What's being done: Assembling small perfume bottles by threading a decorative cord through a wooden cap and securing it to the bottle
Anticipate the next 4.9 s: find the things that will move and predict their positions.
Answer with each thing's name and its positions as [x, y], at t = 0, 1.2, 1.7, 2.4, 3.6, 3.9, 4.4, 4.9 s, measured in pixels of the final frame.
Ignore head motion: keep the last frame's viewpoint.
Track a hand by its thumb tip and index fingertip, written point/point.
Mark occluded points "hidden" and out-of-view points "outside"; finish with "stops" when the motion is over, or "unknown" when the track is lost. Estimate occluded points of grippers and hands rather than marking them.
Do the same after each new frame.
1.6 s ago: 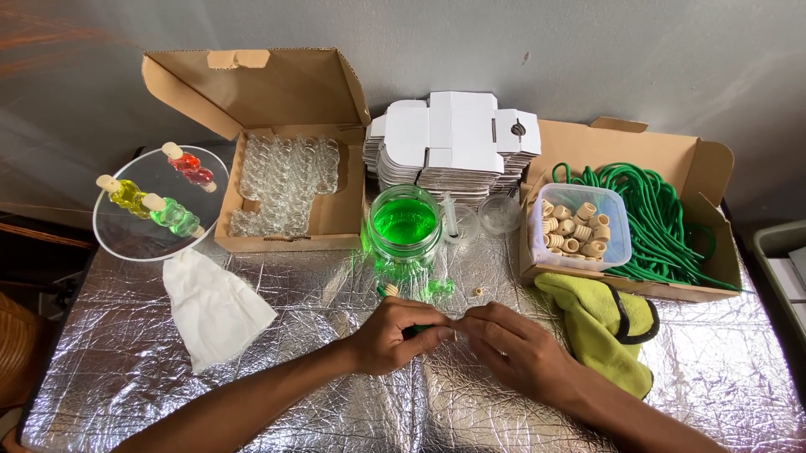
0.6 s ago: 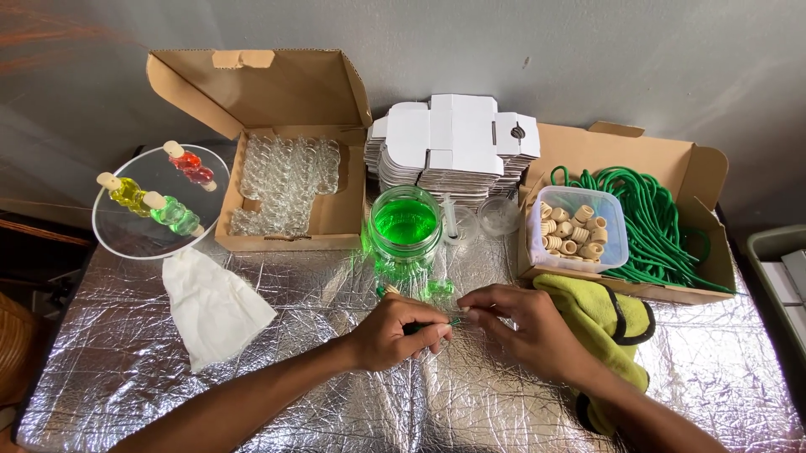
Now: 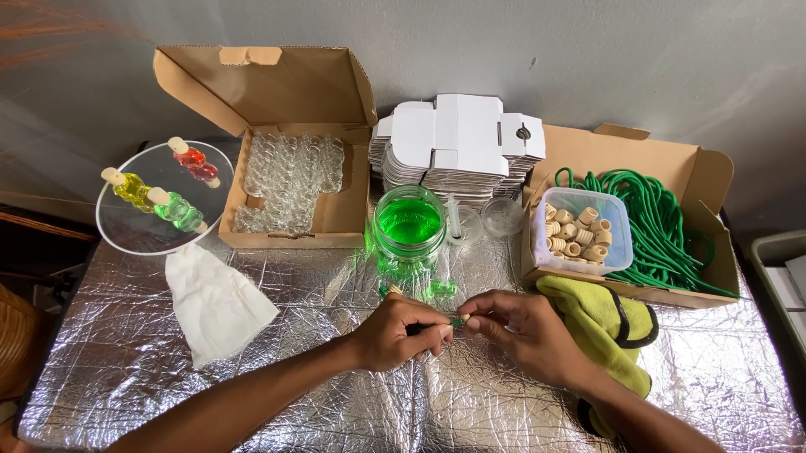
ribbed wooden cap: [394, 291] [394, 290] [394, 291] [395, 293] [398, 298] [398, 297] [399, 298] [412, 302]
green cord: [421, 328] [420, 328] [420, 330] [421, 334] [419, 339] [418, 334] [425, 331] [498, 306]
small wooden bead: [465, 317] [461, 318] [460, 321] [463, 326] [453, 336] stops
left hand: [448, 332]/[449, 344] [446, 331]/[448, 343] [446, 334]/[449, 346] [446, 340]/[441, 360] [448, 346]/[444, 361] [447, 339]/[449, 352] [455, 351]/[462, 331] [452, 345]/[455, 337]
right hand: [467, 326]/[458, 317] [464, 330]/[454, 317] [463, 332]/[453, 319] [463, 339]/[459, 326] [464, 352]/[455, 341] [461, 346]/[452, 329] [470, 340]/[464, 334] [562, 281]/[553, 284]

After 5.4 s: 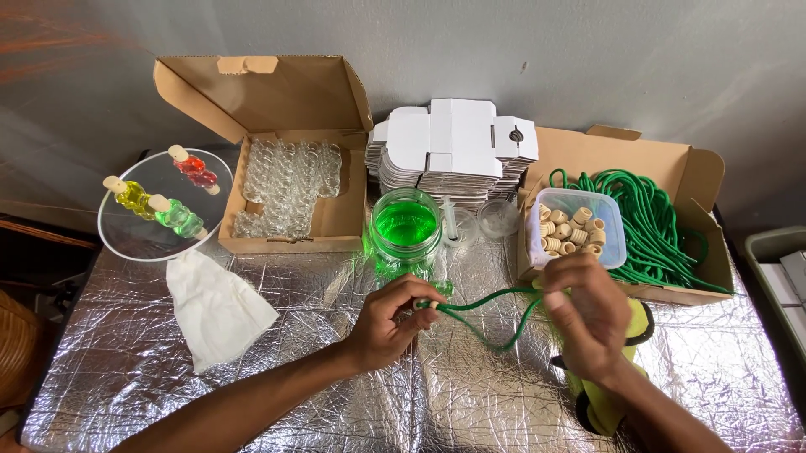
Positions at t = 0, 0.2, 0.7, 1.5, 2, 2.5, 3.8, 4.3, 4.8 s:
small glass bottle of green perfume: [442, 288] [442, 288] [442, 288] [442, 288] [442, 288] [442, 288] [442, 288] [438, 297] [436, 304]
ribbed wooden cap: [422, 306] [427, 307] [439, 323] [439, 310] [445, 318] [443, 314] [475, 292] [473, 295] [468, 298]
green cord: [494, 302] [470, 319] [473, 332] [492, 321] [494, 323] [492, 325] [501, 302] stops
small wooden bead: [433, 305] [440, 309] [449, 325] [458, 316] [461, 322] [463, 320] [488, 293] [486, 293] [482, 295]
left hand: [435, 317]/[442, 303] [440, 331]/[434, 300] [448, 354]/[440, 314] [440, 321]/[436, 309] [446, 330]/[446, 317] [442, 324]/[445, 308] [446, 318]/[444, 276] [434, 307]/[445, 289] [432, 315]/[446, 281]
right hand: [550, 300]/[543, 295] [487, 330]/[483, 305] [455, 344]/[456, 309] [461, 324]/[460, 318] [465, 325]/[463, 324] [461, 325]/[460, 324] [474, 304]/[467, 281] [472, 306]/[465, 283] [471, 308]/[462, 288]

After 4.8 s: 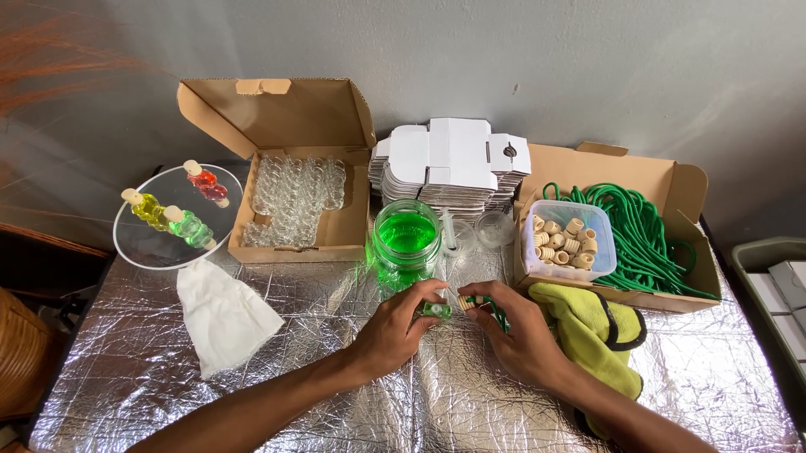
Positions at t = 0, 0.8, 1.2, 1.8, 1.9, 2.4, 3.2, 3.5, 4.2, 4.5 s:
small glass bottle of green perfume: [436, 310] [435, 313] [436, 314] [438, 316] [438, 316] [443, 317] [439, 316] [442, 319] [444, 326] [440, 310]
ribbed wooden cap: [466, 302] [462, 312] [459, 313] [460, 316] [461, 317] [466, 317] [463, 317] [465, 319] [466, 327] [462, 310]
green cord: [495, 311] [490, 320] [484, 322] [492, 331] [488, 328] [481, 316] [490, 325] [477, 317] [477, 327] [479, 310]
left hand: [432, 320]/[445, 287] [439, 315]/[442, 289] [439, 319]/[441, 295] [443, 328]/[446, 301] [443, 328]/[445, 300] [445, 333]/[442, 304] [444, 325]/[440, 293] [447, 332]/[440, 300] [452, 347]/[447, 305] [447, 325]/[440, 301]
right hand: [469, 312]/[461, 292] [467, 325]/[456, 304] [467, 326]/[458, 305] [477, 330]/[461, 316] [475, 331]/[462, 312] [471, 326]/[468, 310] [468, 335]/[463, 313] [469, 328]/[464, 311] [478, 316]/[481, 355] [467, 333]/[459, 302]

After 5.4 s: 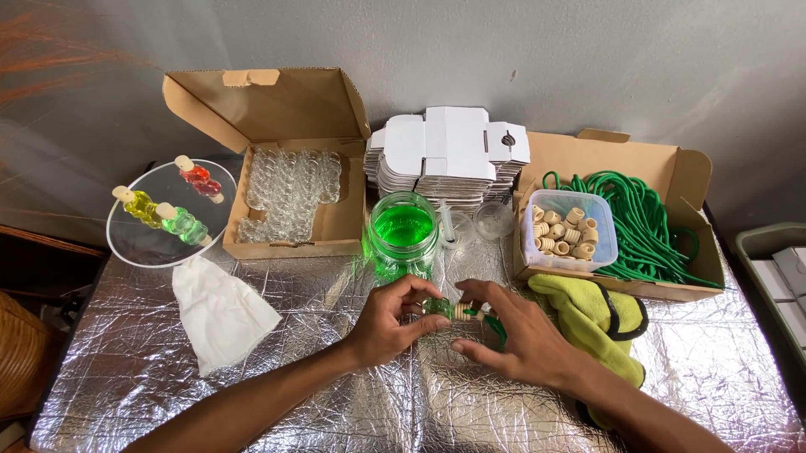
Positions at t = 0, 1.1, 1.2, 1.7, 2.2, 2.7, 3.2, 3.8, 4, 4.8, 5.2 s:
small glass bottle of green perfume: [438, 308] [438, 306] [438, 306] [440, 310] [437, 308] [439, 315] [441, 329] [440, 328] [438, 320] [444, 337] [445, 342]
ribbed wooden cap: [461, 311] [461, 309] [460, 309] [463, 317] [460, 315] [459, 320] [460, 320] [461, 319] [461, 319] [462, 335] [461, 338]
green cord: [492, 325] [493, 366] [503, 371] [478, 320] [477, 320] [469, 325] [468, 330] [473, 330] [473, 321] hidden hidden
left hand: [444, 324]/[439, 300] [442, 319]/[438, 295] [443, 320]/[439, 295] [445, 325]/[440, 295] [443, 324]/[439, 294] [444, 328]/[444, 295] [447, 353]/[444, 310] [451, 356]/[450, 308] [450, 344]/[453, 304] [456, 367]/[444, 336] [456, 373]/[441, 342]
right hand: [459, 345]/[456, 294] [467, 321]/[459, 303] [465, 322]/[461, 301] [465, 331]/[462, 307] [470, 320]/[459, 304] [461, 335]/[463, 313] [458, 339]/[473, 342] [457, 337]/[472, 344] [459, 333]/[458, 314] [476, 344]/[461, 325] [478, 352]/[466, 328]

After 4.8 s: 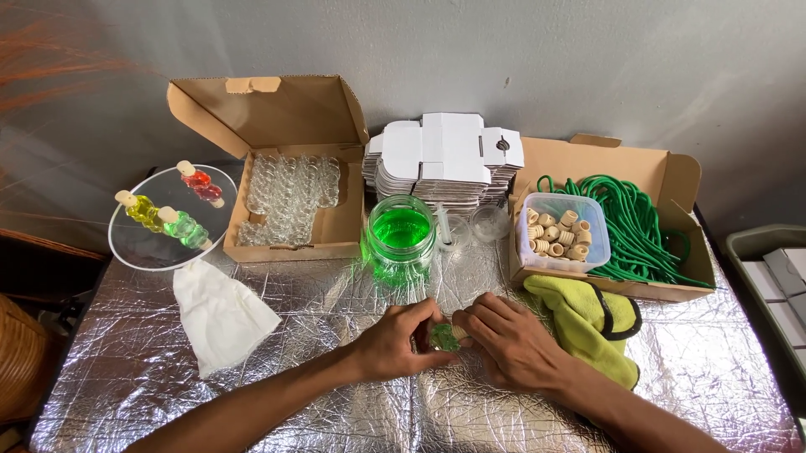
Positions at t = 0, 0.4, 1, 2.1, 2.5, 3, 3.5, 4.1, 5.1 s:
small glass bottle of green perfume: [442, 336] [442, 341] [439, 328] [431, 318] [427, 308] [432, 310] [430, 306] [428, 305] [428, 313]
ribbed wooden cap: [460, 333] [459, 337] [456, 324] [451, 321] [449, 310] [451, 313] [451, 309] [448, 308] [448, 316]
left hand: [454, 365]/[442, 335] [454, 371]/[439, 341] [453, 351]/[435, 329] [439, 327]/[442, 322] [440, 320]/[441, 307] [443, 322]/[442, 310] [442, 316]/[440, 303] [441, 314]/[440, 301] [442, 326]/[439, 311]
right hand: [473, 342]/[458, 324] [475, 351]/[464, 328] [463, 322]/[460, 316] [475, 319]/[467, 311] [474, 313]/[467, 304] [482, 309]/[473, 306] [476, 312]/[473, 305] [477, 311]/[474, 307] [463, 318]/[456, 313]

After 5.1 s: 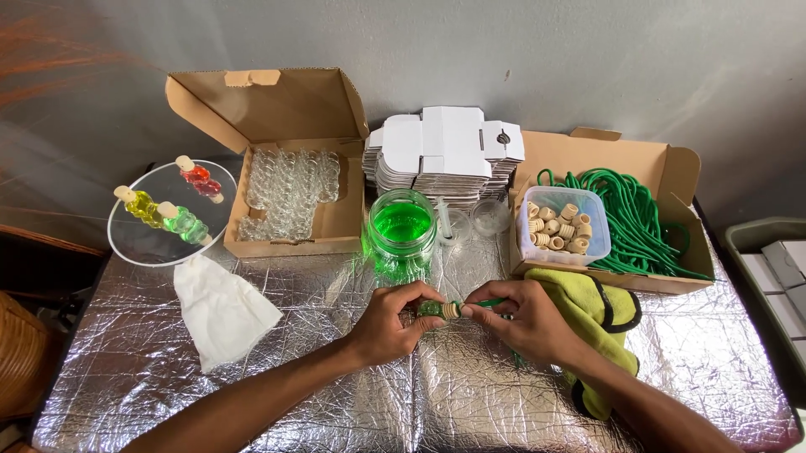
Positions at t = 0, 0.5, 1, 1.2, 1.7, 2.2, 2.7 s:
small glass bottle of green perfume: [429, 308] [434, 323] [434, 308] [434, 305] [441, 317] [472, 261] [469, 267]
ribbed wooden cap: [450, 311] [446, 322] [444, 307] [444, 302] [450, 312] [481, 258] [475, 262]
green cord: [487, 303] [476, 312] [478, 308] [479, 316] [462, 314] [488, 255] [483, 261]
small wooden bead: [465, 310] [456, 318] [453, 300] [451, 295] [458, 303] [489, 253] [483, 256]
left hand: [443, 321]/[441, 306] [449, 340]/[442, 325] [445, 324]/[444, 309] [445, 324]/[444, 305] [447, 340]/[435, 280] [445, 324]/[439, 284] [447, 327]/[443, 293]
right hand: [464, 313]/[457, 308] [453, 322]/[453, 321] [462, 313]/[459, 287] [459, 319]/[457, 283] [448, 333]/[448, 291] [486, 276]/[481, 245] [495, 276]/[488, 232]

